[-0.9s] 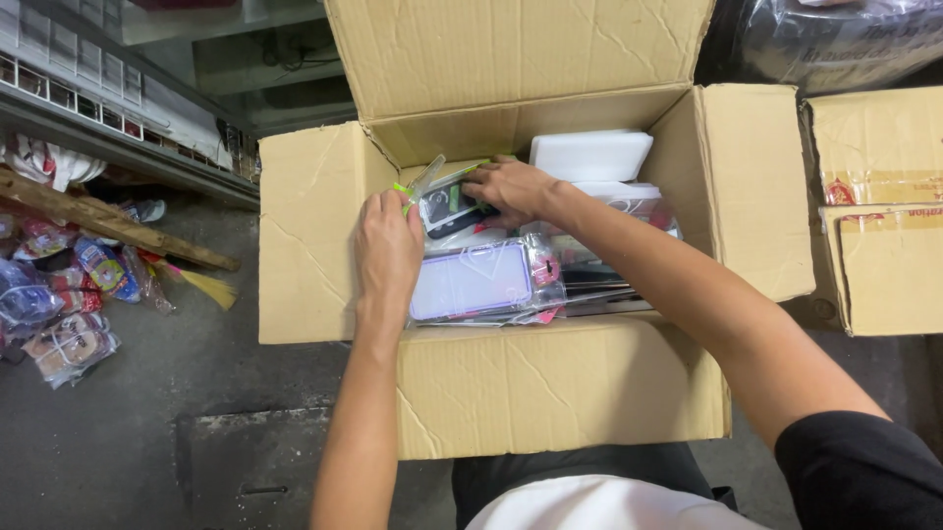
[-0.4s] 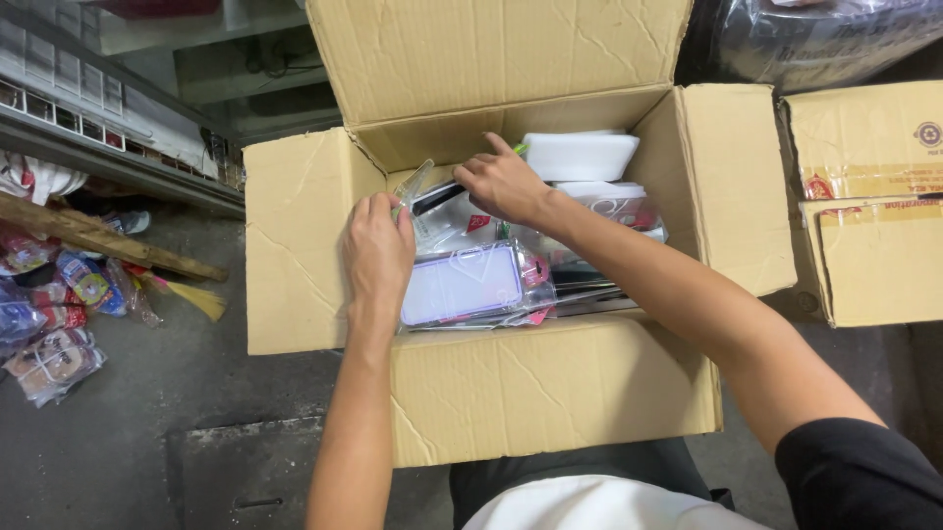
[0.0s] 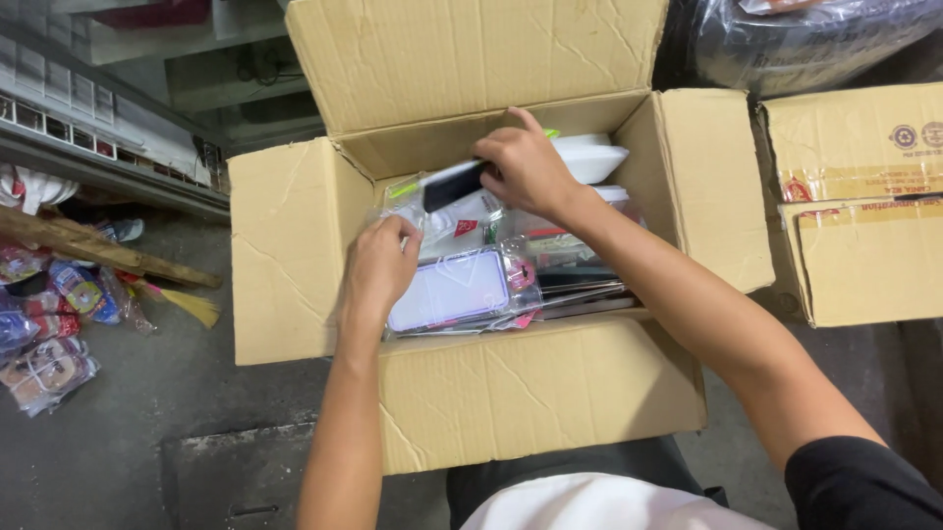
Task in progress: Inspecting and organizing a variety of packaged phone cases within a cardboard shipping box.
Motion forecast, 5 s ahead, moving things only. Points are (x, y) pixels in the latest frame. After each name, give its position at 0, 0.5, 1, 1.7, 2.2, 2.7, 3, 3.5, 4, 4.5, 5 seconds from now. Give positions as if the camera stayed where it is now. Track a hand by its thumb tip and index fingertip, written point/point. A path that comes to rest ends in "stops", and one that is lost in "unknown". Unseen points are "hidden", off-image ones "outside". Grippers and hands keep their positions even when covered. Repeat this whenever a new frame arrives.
black phone case with green packaging: (460, 181) (548, 95) (593, 177) (610, 242) (628, 245) (627, 248) (636, 220) (687, 210) (770, 158) (765, 178) (756, 186)
white foam insert: (586, 162) (586, 162) (586, 162) (586, 162) (586, 162) (586, 162) (586, 162) (586, 162) (586, 162) (651, 152) (660, 158)
left hand: (416, 234)/(410, 235) (436, 242)/(430, 235) (561, 246)/(550, 203) (585, 285)/(563, 257) (610, 280)/(573, 259) (612, 274)/(595, 239) (629, 252)/(606, 227) (657, 228)/(615, 194) (611, 192)/(612, 170) (612, 183)/(614, 169) (595, 169)/(586, 130)
right hand: (488, 174)/(479, 157) (592, 112)/(599, 115) (625, 201)/(616, 185) (640, 277)/(630, 245) (646, 303)/(646, 251) (683, 290)/(668, 249) (716, 258)/(700, 233) (764, 234)/(747, 203) (848, 193)/(844, 169) (832, 203)/(831, 177) (822, 208)/(816, 186)

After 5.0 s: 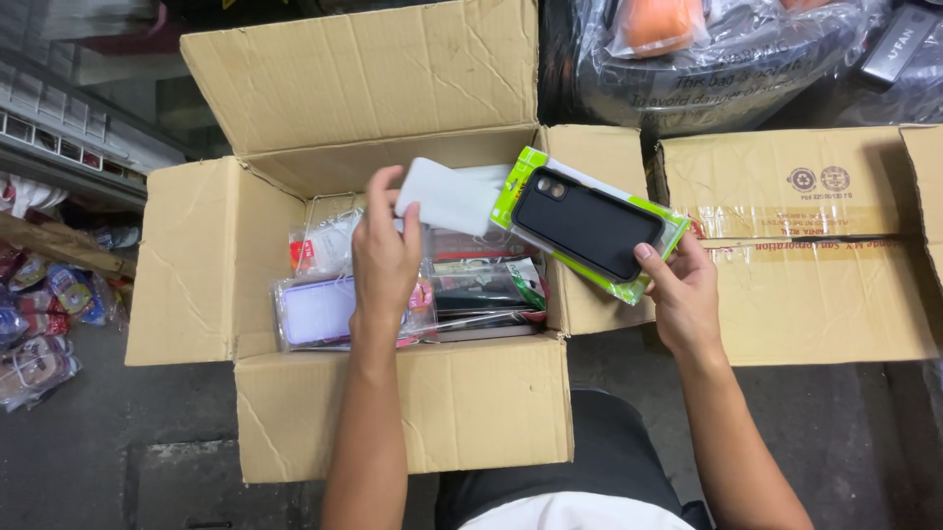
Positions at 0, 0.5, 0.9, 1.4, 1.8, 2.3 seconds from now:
black phone case with green packaging: (588, 224) (564, 248) (545, 263) (509, 262) stops
white foam insert: (448, 197) (412, 229) (463, 250) (508, 263) (517, 265) (513, 272)
left hand: (413, 204)/(395, 168) (354, 248)/(335, 228) (411, 272)/(392, 243) (449, 276)/(434, 243) (445, 269)/(421, 243) (462, 277)/(434, 246)
right hand: (642, 248)/(646, 226) (626, 261)/(619, 242) (599, 273)/(586, 249) (572, 286)/(568, 261) stops

